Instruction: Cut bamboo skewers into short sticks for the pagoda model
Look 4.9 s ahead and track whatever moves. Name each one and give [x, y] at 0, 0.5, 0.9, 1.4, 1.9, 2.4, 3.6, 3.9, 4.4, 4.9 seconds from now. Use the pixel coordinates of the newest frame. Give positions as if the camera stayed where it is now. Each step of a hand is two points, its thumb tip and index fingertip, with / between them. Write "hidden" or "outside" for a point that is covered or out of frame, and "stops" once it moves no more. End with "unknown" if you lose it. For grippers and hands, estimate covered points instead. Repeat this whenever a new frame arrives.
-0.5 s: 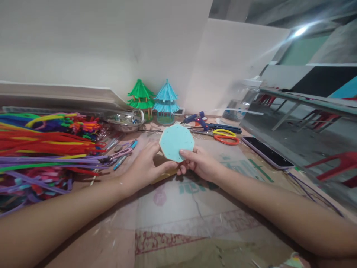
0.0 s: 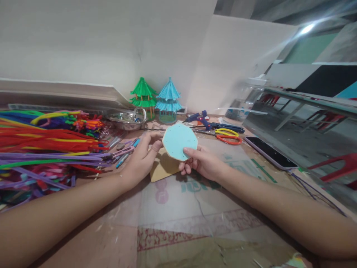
blue and white octagonal foam disc: [180, 141] [189, 132] [187, 133] [185, 139] [182, 143] [181, 141] [191, 134] stops
yellow sandpaper sheet: [166, 164] [166, 164] [166, 164] [175, 159] [175, 160] [174, 159] stops
left hand: [164, 142]/[165, 142] [160, 144]/[166, 137] [160, 144]/[165, 140] [169, 164]/[172, 162] [170, 166]/[174, 162] [172, 166]/[174, 163] [161, 151]/[174, 143] [165, 154]/[172, 148] [163, 154]/[169, 150] [167, 155]/[167, 152]
right hand: [181, 150]/[179, 156] [190, 138]/[192, 142] [187, 138]/[189, 141] [186, 145]/[182, 136] [183, 149]/[179, 133] [184, 150]/[177, 138] [188, 139]/[192, 137] [187, 141]/[191, 140] [184, 144]/[189, 141] [191, 136]/[192, 141]

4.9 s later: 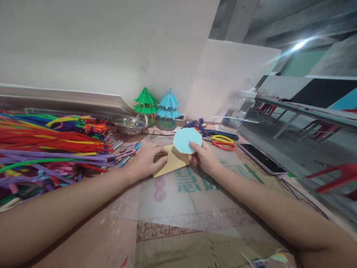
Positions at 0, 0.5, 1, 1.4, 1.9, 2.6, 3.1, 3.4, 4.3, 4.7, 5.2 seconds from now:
blue and white octagonal foam disc: [187, 141] [177, 146] [177, 148] [177, 147] [176, 153] [182, 158] [184, 147] [183, 149] [174, 139] [185, 145] [183, 149]
left hand: [167, 158]/[167, 155] [165, 150]/[163, 157] [165, 152]/[168, 150] [168, 155]/[168, 160] [177, 161]/[175, 164] [176, 152]/[177, 162] [177, 156]/[171, 163] [179, 160]/[169, 163] [166, 147]/[161, 153] [173, 156]/[171, 160] [172, 167]/[172, 164]
right hand: [188, 141]/[190, 146] [177, 154]/[182, 154] [179, 156]/[178, 156] [181, 150]/[184, 158] [181, 151]/[172, 148] [183, 149]/[175, 145] [185, 145]/[185, 144] [183, 147]/[186, 151] [185, 143]/[183, 150] [186, 145]/[185, 131] [183, 149]/[176, 136]

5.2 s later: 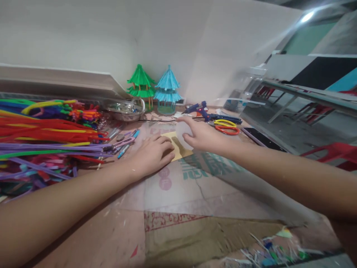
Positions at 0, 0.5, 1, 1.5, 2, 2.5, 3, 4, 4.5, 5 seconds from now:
blue and white octagonal foam disc: [185, 136] [182, 137] [181, 130] [197, 116] [197, 123] [186, 133] [183, 132] [187, 130] [185, 138] [178, 136]
right hand: [185, 136]/[176, 121] [182, 136]/[174, 123] [181, 132]/[173, 121] [196, 115]/[184, 104] [197, 118]/[187, 107] [188, 131]/[187, 118] [185, 129]/[178, 117] [189, 128]/[193, 118] [187, 135]/[181, 121] [181, 141]/[173, 132]

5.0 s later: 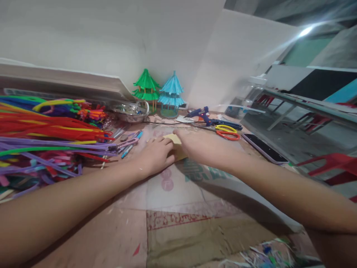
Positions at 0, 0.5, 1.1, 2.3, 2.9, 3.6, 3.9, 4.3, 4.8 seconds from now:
blue and white octagonal foam disc: [181, 139] [185, 134] [182, 136] [185, 140] [183, 131] [186, 136] [195, 134] [182, 132] [189, 132]
right hand: [184, 143]/[176, 135] [187, 131]/[186, 119] [186, 137]/[177, 127] [191, 143]/[181, 134] [185, 130]/[182, 118] [188, 133]/[180, 123] [198, 130]/[190, 118] [185, 130]/[179, 119] [193, 128]/[191, 117]

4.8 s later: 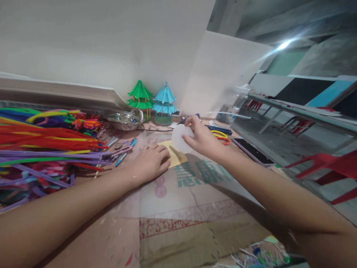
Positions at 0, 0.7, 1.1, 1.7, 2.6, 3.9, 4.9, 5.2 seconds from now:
blue and white octagonal foam disc: [182, 138] [181, 144] [187, 137] [189, 138] [171, 130] [179, 140] [197, 147] [192, 144]
yellow sandpaper sheet: [171, 154] [171, 154] [171, 154] [171, 154] [168, 153] [168, 153] [127, 115] [125, 113]
left hand: [169, 162]/[168, 160] [170, 162]/[168, 160] [170, 162]/[168, 161] [168, 162]/[169, 161] [164, 131]/[159, 138] unknown
right hand: [185, 135]/[183, 124] [184, 144]/[178, 131] [188, 136]/[183, 121] [191, 137]/[185, 127] [187, 122]/[178, 144] [194, 123]/[200, 139] [199, 138]/[199, 141] [189, 147]/[185, 134]

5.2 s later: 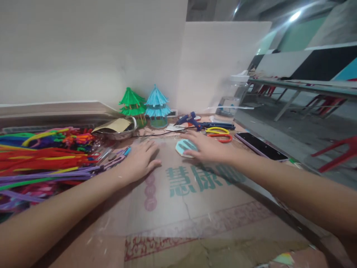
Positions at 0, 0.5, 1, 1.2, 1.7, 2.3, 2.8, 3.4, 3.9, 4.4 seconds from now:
blue and white octagonal foam disc: [186, 148] [190, 138] [210, 122] [208, 124] [208, 124] [223, 107] [225, 103] [226, 99] [201, 108] [178, 149]
left hand: [159, 159]/[159, 146] [197, 194]/[197, 204] [214, 161]/[211, 160] [221, 180]/[222, 171] [245, 195]/[236, 189] [223, 147]/[221, 145] [247, 189]/[245, 168] outside [199, 137]/[210, 132] [170, 152]/[172, 136]
right hand: [183, 152]/[179, 138] [197, 142]/[194, 140] [221, 123]/[215, 125] [220, 123]/[214, 125] [219, 124]/[214, 125] [232, 113]/[227, 111] [236, 108]/[230, 106] [229, 109]/[227, 106] [208, 110]/[210, 115] [201, 155]/[191, 158]

